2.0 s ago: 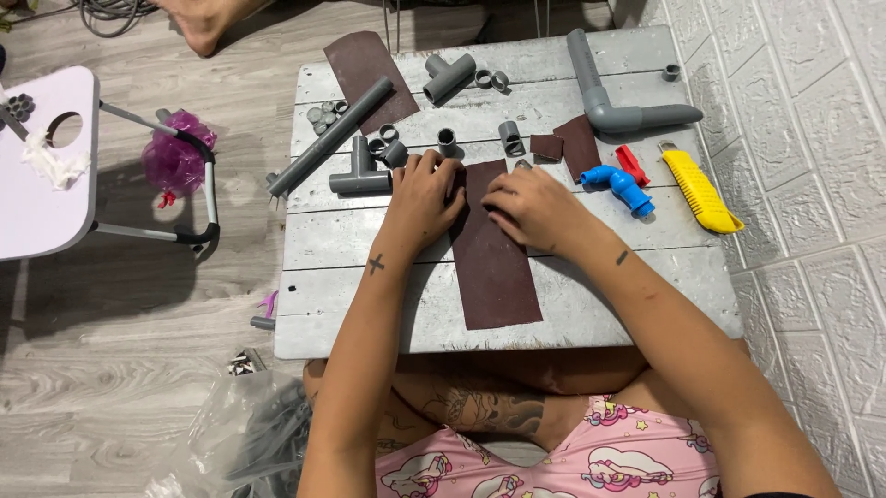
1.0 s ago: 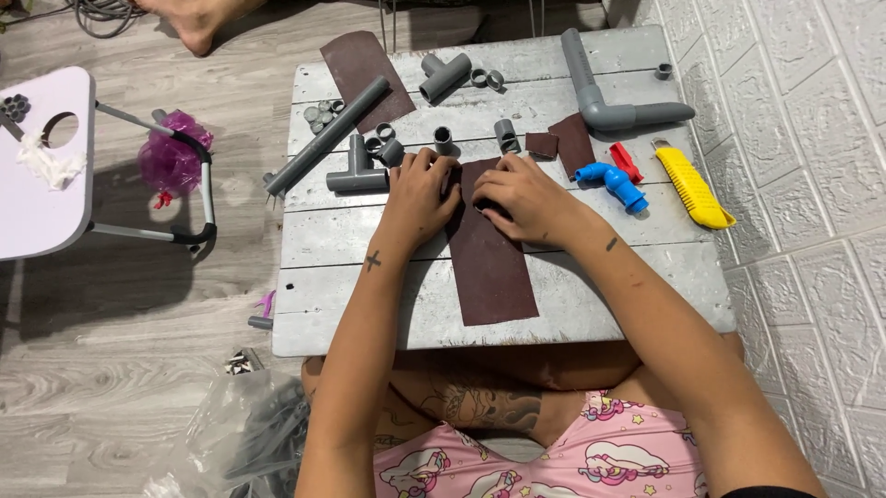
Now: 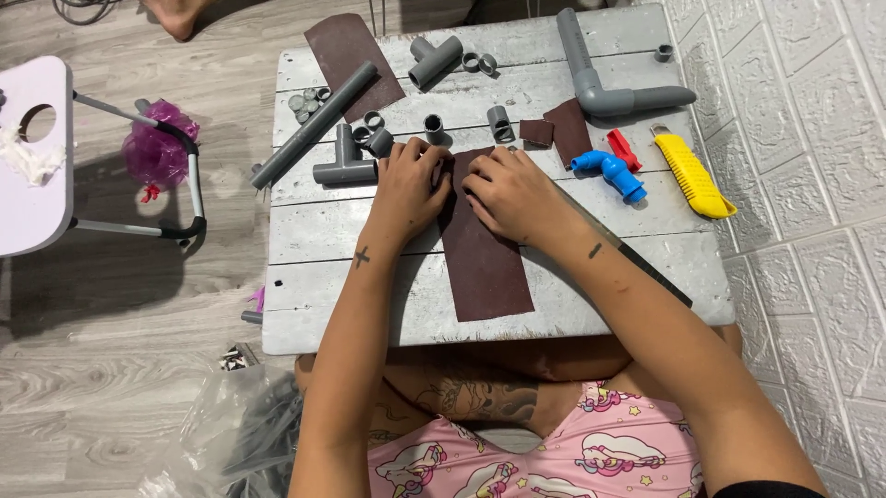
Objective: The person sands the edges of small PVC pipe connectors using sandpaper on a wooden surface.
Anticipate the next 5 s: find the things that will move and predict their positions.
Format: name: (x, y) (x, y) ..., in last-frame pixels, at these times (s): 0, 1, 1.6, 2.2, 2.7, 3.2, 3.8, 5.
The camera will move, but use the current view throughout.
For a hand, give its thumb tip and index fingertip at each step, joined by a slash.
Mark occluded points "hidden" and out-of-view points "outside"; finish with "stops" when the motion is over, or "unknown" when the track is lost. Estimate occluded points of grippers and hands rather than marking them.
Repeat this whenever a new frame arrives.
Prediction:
small gray PVC ring: hidden hidden (489, 198) (488, 198) (481, 201) (493, 202) (474, 215) hidden
left hand: (447, 178)/(448, 158) (449, 179)/(449, 161) (469, 187)/(458, 150) (458, 175)/(468, 145) (464, 174)/(457, 175) (460, 174)/(452, 176) (460, 175)/(453, 178) (457, 166)/(450, 178)
right hand: (470, 196)/(472, 184) (474, 211)/(470, 200) (483, 202)/(480, 190) (483, 203)/(479, 192) (477, 209)/(471, 196) (492, 209)/(487, 198) (469, 222)/(467, 213) (483, 217)/(475, 210)

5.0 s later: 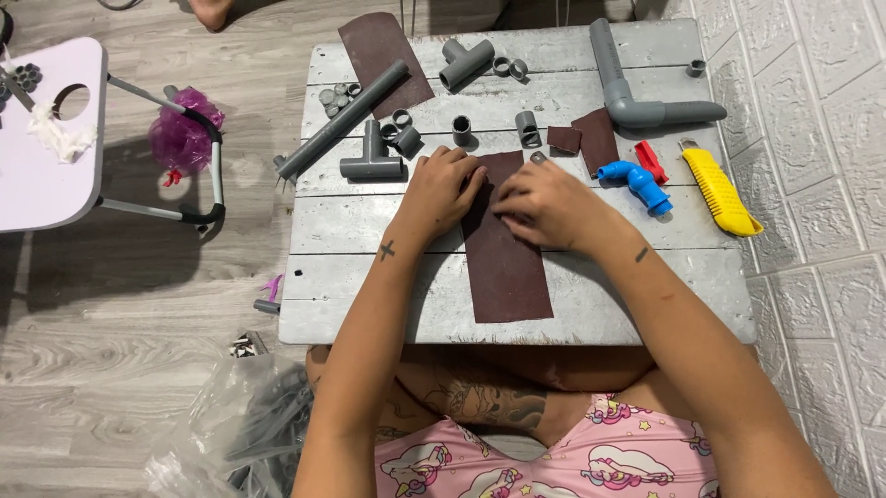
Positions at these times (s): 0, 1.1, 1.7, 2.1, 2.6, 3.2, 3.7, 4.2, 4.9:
right hand: (505, 220)/(498, 213) (506, 210)/(500, 200) (494, 213)/(483, 200) (501, 211)/(487, 196) (504, 219)/(492, 205) (513, 198)/(502, 184) (506, 211)/(497, 202) (508, 199)/(501, 184) (499, 209)/(498, 200)

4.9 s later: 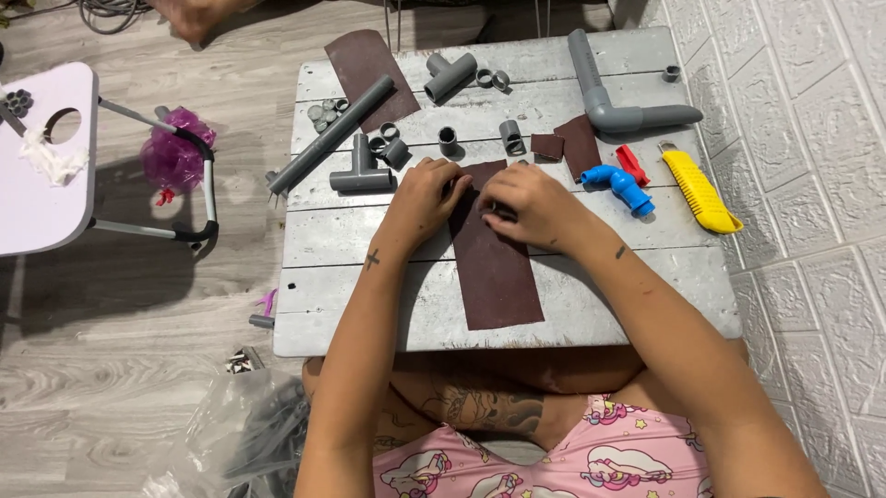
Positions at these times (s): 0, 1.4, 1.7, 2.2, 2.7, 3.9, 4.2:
long brown sandpaper strip: (494, 248) (492, 247) (492, 247) (493, 247) (466, 261) stops
small gray PVC ring: (496, 209) (474, 209) (487, 199) (487, 220) (484, 202) (494, 189) (487, 186)
right hand: (486, 217)/(485, 209) (486, 218)/(471, 191) (497, 208)/(509, 201) (489, 234)/(502, 226) (486, 214)/(500, 211) (496, 201)/(494, 186) (495, 195)/(493, 182)

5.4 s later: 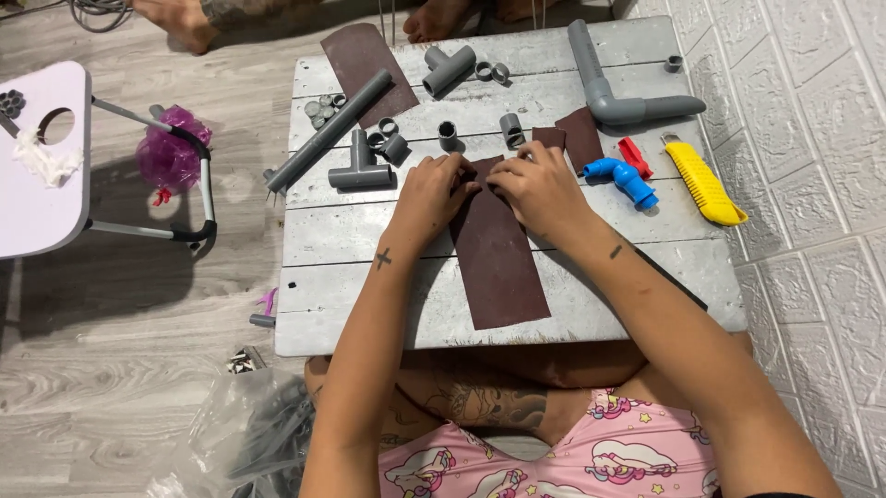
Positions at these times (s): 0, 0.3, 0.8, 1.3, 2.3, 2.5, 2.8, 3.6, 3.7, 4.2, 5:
long brown sandpaper strip: (494, 245) (495, 246) (491, 247) (492, 248) (484, 251) (483, 252) (484, 252) (489, 251) (488, 251) (503, 242) (464, 231)
small gray PVC ring: (494, 185) (500, 201) (509, 229) (513, 226) (516, 197) (512, 193) (507, 178) (503, 209) (499, 209) (501, 214) (511, 224)
left hand: (472, 186)/(469, 172) (474, 187)/(469, 174) (473, 187)/(471, 174) (475, 188)/(473, 175) (470, 195)/(469, 183) (469, 197)/(469, 186) (468, 196)/(468, 185) (468, 194)/(467, 181) (468, 191)/(466, 182) (462, 187)/(469, 185) (476, 203)/(463, 194)
right hand: (498, 185)/(493, 181) (493, 164)/(489, 164) (512, 204)/(502, 202) (511, 239)/(506, 229) (519, 205)/(517, 199) (518, 199)/(514, 193) (514, 183)/(506, 178) (513, 207)/(498, 211) (513, 209)/(497, 210) (515, 215)/(504, 210) (520, 236)/(509, 216)

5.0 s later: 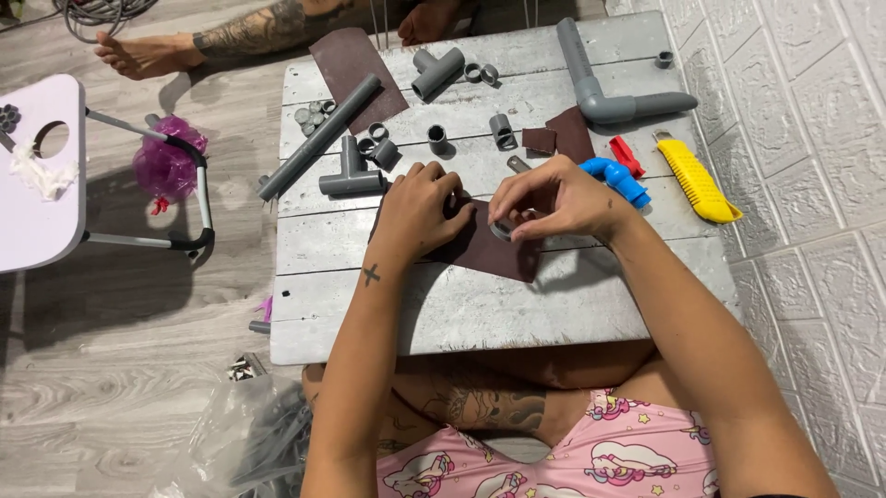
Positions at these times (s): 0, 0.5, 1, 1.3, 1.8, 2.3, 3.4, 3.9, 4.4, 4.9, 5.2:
long brown sandpaper strip: (457, 235) (465, 228) (464, 241) (466, 263) (467, 262) (507, 263) stops
small gray PVC ring: (500, 230) (509, 182) (478, 154) stops
small gray PVC ring: hidden hidden (521, 175) (516, 178) (498, 196) (493, 202) (473, 211) (473, 214) (489, 203) (493, 196) (477, 193)
left hand: (467, 207)/(454, 198) (459, 203)/(433, 201) (480, 232)/(485, 196) (476, 226)/(463, 201) (472, 231)/(469, 189) (497, 236)/(480, 172) (480, 239)/(466, 163) (479, 239)/(461, 177) stops
right hand: (510, 240)/(499, 221) (516, 184)/(507, 176) (511, 184)/(511, 171) (510, 191)/(510, 177) (505, 206)/(496, 198) (500, 210)/(492, 203) (480, 214)/(478, 201) (490, 216)/(480, 206) (496, 209)/(487, 201) (496, 202)/(488, 194) (481, 202)/(469, 186)

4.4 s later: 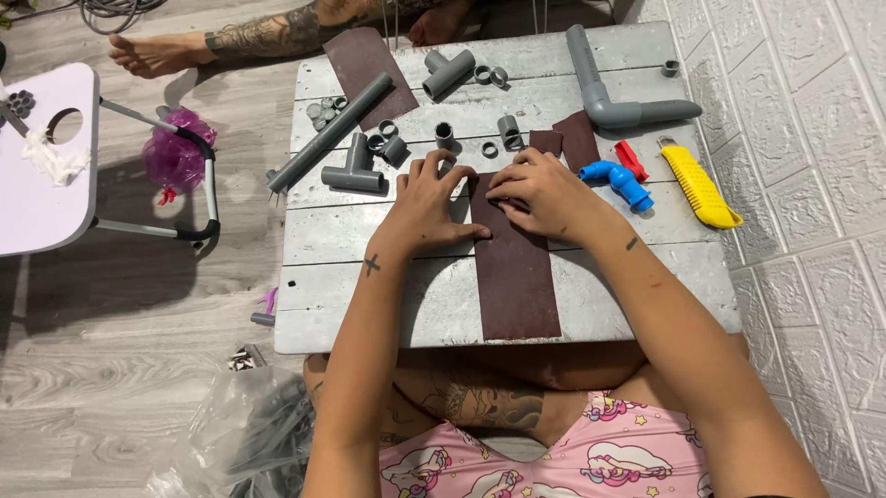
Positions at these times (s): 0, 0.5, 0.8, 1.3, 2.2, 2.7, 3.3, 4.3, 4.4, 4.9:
small gray PVC ring: (489, 149) (489, 149) (489, 149) (488, 150) (489, 168) (489, 170) (493, 172) hidden hidden hidden
small gray PVC ring: (498, 202) (502, 195) (486, 191) (506, 172) (499, 175) (500, 176) (502, 176) (503, 182) stops
left hand: (489, 236)/(473, 175) (490, 234)/(474, 174) (489, 234)/(472, 174) (493, 186)/(493, 153) (494, 183)/(497, 169) (489, 179)/(499, 171) (494, 177)/(496, 175) (496, 186)/(495, 181) stops
right hand: (505, 208)/(496, 200) (505, 201)/(497, 193) (490, 201)/(479, 184) (512, 186)/(506, 165) (504, 179)/(491, 163) (500, 181)/(493, 163) (502, 183)/(496, 166) (499, 191)/(493, 169) (499, 192)/(492, 175) (500, 194)/(491, 178)

